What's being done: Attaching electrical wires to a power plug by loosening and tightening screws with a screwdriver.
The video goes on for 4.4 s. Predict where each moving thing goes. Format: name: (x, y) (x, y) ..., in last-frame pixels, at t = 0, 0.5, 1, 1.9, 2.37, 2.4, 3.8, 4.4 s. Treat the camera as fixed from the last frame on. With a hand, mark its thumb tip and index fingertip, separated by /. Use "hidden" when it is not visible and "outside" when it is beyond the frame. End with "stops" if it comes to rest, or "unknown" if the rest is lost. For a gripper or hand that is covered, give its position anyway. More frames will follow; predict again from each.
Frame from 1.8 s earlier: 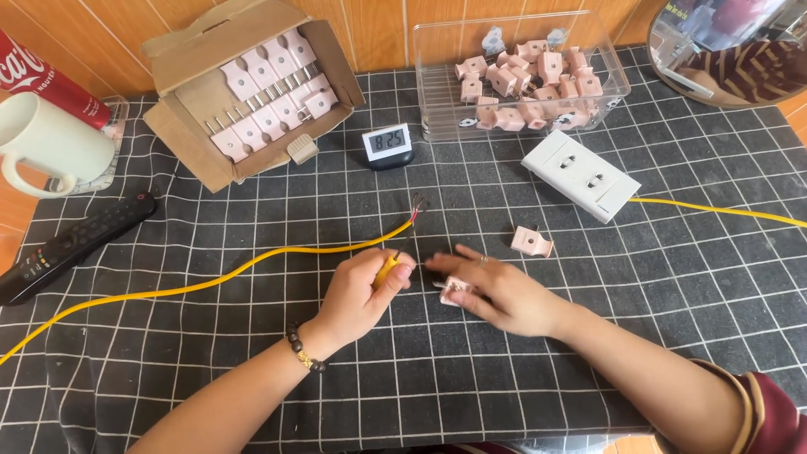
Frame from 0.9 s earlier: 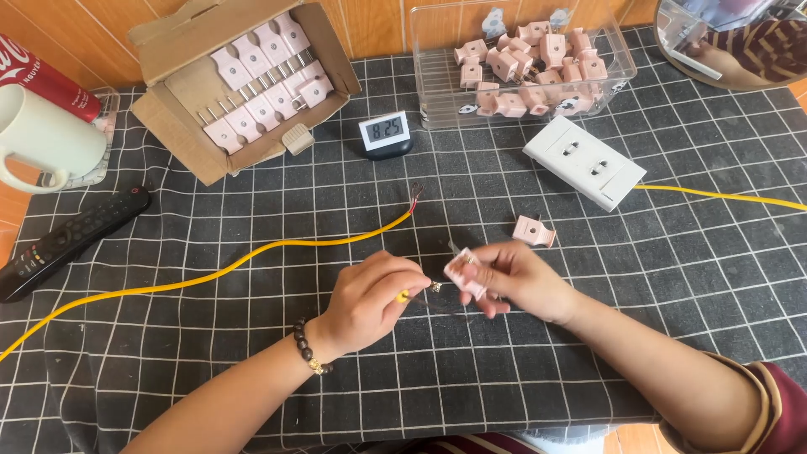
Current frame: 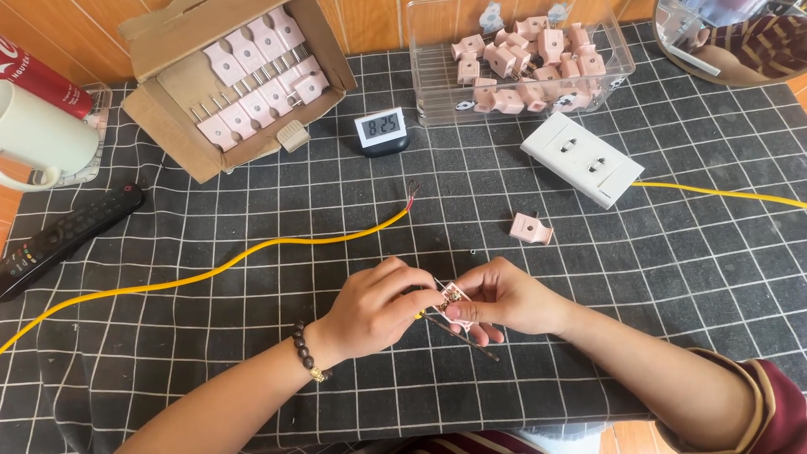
yellow-handled screwdriver: (422, 315) (389, 262) (407, 262) (409, 256) (413, 257) (414, 258) (388, 239) (388, 239)
pink plug body with prongs: (456, 305) (472, 243) (483, 229) (482, 232) (483, 231) (484, 232) (475, 265) (484, 236)
pink plug cover: (531, 230) (531, 230) (531, 230) (531, 230) (531, 230) (531, 230) (450, 272) (434, 263)
left hand: (423, 295)/(439, 301) (400, 274)/(399, 241) (403, 279)/(410, 258) (404, 269)/(410, 242) (406, 271)/(420, 250) (407, 271)/(421, 252) (429, 295)/(440, 287) (429, 287)/(431, 280)
right hand: (447, 315)/(442, 321) (466, 250)/(460, 246) (476, 236)/(471, 230) (476, 242)/(476, 232) (478, 238)/(480, 249) (478, 238)/(481, 250) (460, 266)/(452, 268) (479, 235)/(469, 233)

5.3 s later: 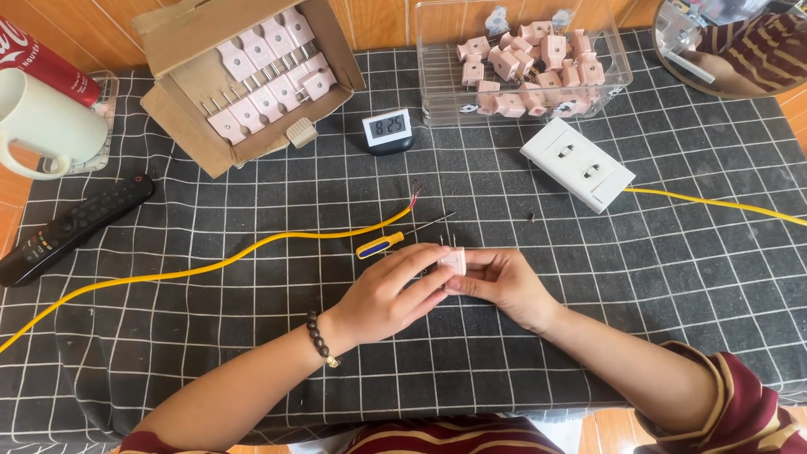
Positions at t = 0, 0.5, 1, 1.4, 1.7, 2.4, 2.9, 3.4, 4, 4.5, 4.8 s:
pink plug body with prongs: (453, 262) (473, 234) (440, 278) (442, 271) (432, 267) (435, 272) (434, 272) (435, 273) (434, 272) (436, 265) (433, 263)
pink plug cover: (451, 261) (473, 235) (442, 282) (443, 274) (433, 268) (435, 273) (434, 272) (436, 274) (435, 273) (438, 266) (435, 264)
left hand: (442, 286)/(458, 272) (422, 278)/(423, 272) (434, 274)/(437, 274) (439, 281)/(447, 270) (431, 272)/(436, 264) (433, 275)/(438, 266) (433, 273)/(436, 265) (437, 275)/(440, 265) (433, 274)/(436, 264) (436, 270)/(438, 264) (440, 276)/(441, 267)
right hand: (447, 286)/(437, 257) (463, 251)/(460, 231) (440, 303)/(437, 280) (441, 295)/(445, 267) (478, 260)/(471, 243) (535, 223)/(529, 219) (507, 240)/(503, 231) (500, 253)/(497, 240) (505, 245)/(502, 239) (469, 264)/(464, 264) (447, 277)/(446, 273)

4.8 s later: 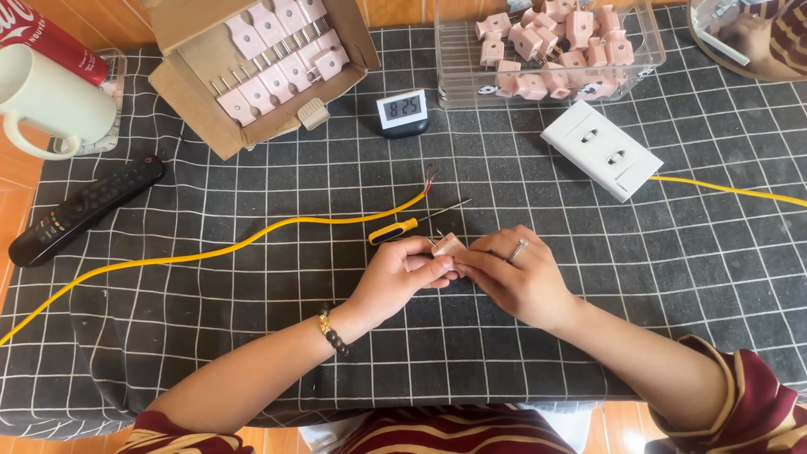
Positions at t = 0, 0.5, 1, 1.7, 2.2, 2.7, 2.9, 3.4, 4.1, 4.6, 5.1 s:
yellow-handled screwdriver: (407, 224) (407, 224) (409, 222) (427, 249) (433, 253) (437, 247) (437, 246) (428, 238) (436, 250) (429, 247) (426, 242)
pink plug body with prongs: (448, 250) (457, 258) (509, 203) (501, 211) (497, 211) (496, 214) (499, 210) (496, 213) stops
pink plug cover: (449, 251) (458, 260) (509, 204) (500, 212) (493, 214) (492, 216) (495, 213) (492, 215) stops
small black screw: hidden (460, 265) (510, 207) (499, 217) (491, 219) (490, 220) (493, 217) (490, 218) stops
left hand: (455, 263)/(455, 254) (456, 270)/(453, 256) (396, 237)/(407, 216) (425, 261)/(430, 239) (441, 278)/(445, 238) (438, 263)/(447, 242) (440, 264)/(445, 243) (417, 252)/(429, 231) (441, 267)/(451, 247) (436, 276)/(438, 232) (422, 258)/(428, 235)
right hand: (462, 264)/(462, 260) (454, 271)/(442, 251) (497, 213)/(498, 204) (491, 231)/(500, 219) (488, 233)/(505, 218) (484, 236)/(503, 219) (491, 230)/(508, 214) (487, 233)/(505, 217) (484, 235)/(502, 222) stops

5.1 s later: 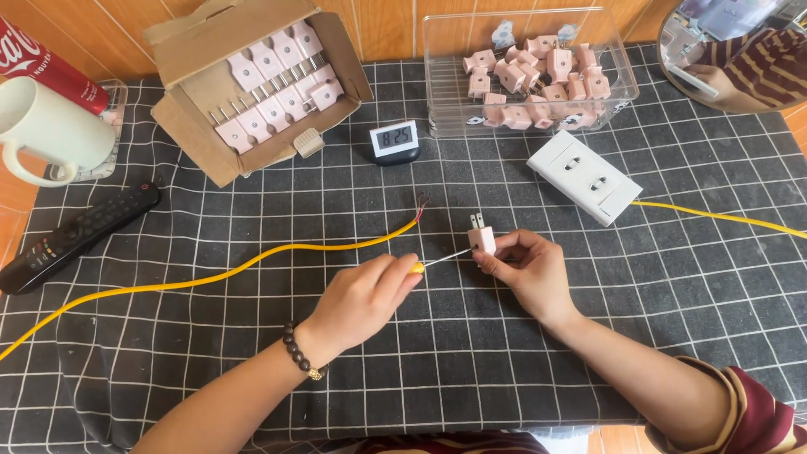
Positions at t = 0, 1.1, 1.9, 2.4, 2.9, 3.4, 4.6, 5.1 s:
yellow-handled screwdriver: (417, 267) (432, 282) (424, 284) (419, 276) (432, 284) (414, 263) (411, 279) (411, 279)
pink plug body with prongs: (482, 241) (504, 222) (501, 239) (485, 242) (485, 265) (522, 233) hidden (217, 84)
pink plug cover: (478, 242) (504, 225) (498, 241) (482, 244) (482, 267) (519, 234) hidden (217, 84)
small black screw: (475, 247) (504, 229) hidden hidden hidden hidden hidden hidden
left hand: (414, 283)/(419, 260) (424, 287)/(434, 300) (413, 274)/(428, 305) (422, 284)/(437, 268) (414, 294)/(431, 280) (417, 275)/(420, 257) (267, 114)/(257, 112) (265, 100)/(254, 107)
right hand: (474, 258)/(487, 247) (492, 240)/(497, 221) (488, 256)/(511, 242) (479, 259)/(493, 246) (475, 280)/(489, 269) (498, 244)/(525, 230) (468, 297)/(459, 289) (467, 295)/(458, 290)

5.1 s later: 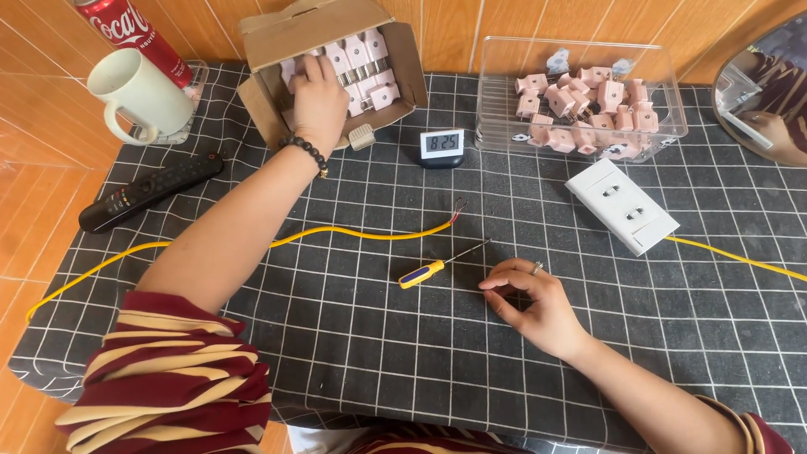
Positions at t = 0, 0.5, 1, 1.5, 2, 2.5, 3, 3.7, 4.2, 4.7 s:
yellow-handled screwdriver: (435, 266) (435, 266) (435, 266) (435, 266) (435, 266) (430, 235) (456, 250) (459, 241) (454, 246) (449, 242)
pink two-pin plug: (531, 84) (531, 84) (527, 138) (522, 199) (517, 267) (515, 258) (525, 243) (528, 238) (535, 244) (537, 243)
left hand: (327, 92)/(316, 98) (452, 95)/(446, 120) (524, 91)/(532, 99) (517, 54)/(508, 73) (513, 256)/(544, 234) (417, 248)/(430, 229) (448, 259)/(461, 245) (443, 249)/(467, 247) (443, 250)/(460, 251) (431, 228)/(448, 235)
right hand: (488, 296)/(480, 289) (490, 298)/(483, 292) (490, 302)/(485, 296) (491, 299)/(485, 294) (502, 278)/(490, 270) (534, 256)/(492, 244) (506, 257)/(507, 239) (545, 241)/(520, 229) (522, 266)/(531, 228) (524, 266)/(536, 227)

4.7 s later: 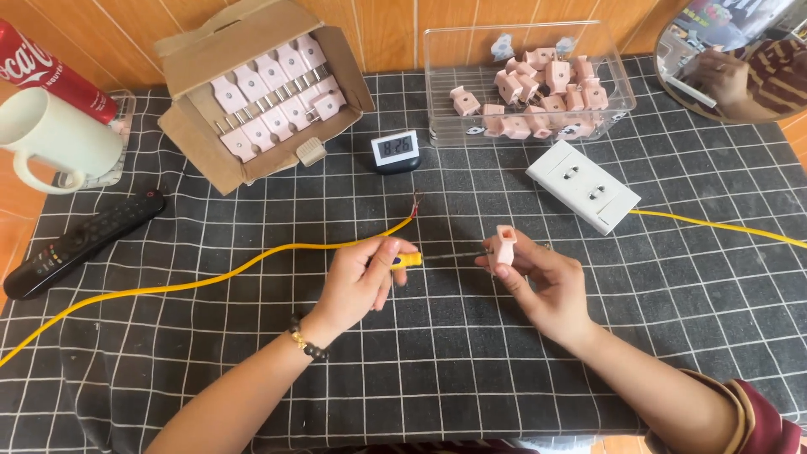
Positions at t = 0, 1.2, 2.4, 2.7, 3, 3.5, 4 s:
yellow-handled screwdriver: (411, 260) (411, 254) (414, 259) (396, 257) (393, 263) (426, 260) (414, 268)
pink two-pin plug: (504, 245) (494, 242) (496, 238) (501, 236) (499, 239) (520, 231) (519, 214)
left hand: (393, 245)/(413, 249) (402, 253)/(412, 239) (412, 271)/(421, 248) (400, 261)/(405, 245) (403, 261)/(405, 253) (421, 273)/(434, 258) (416, 278)/(425, 266)
right hand: (494, 269)/(501, 227) (488, 263)/(492, 228) (490, 254)/(495, 226) (499, 245)/(497, 223) (497, 247)/(496, 224) (533, 235)/(514, 217) (521, 223)/(521, 207)

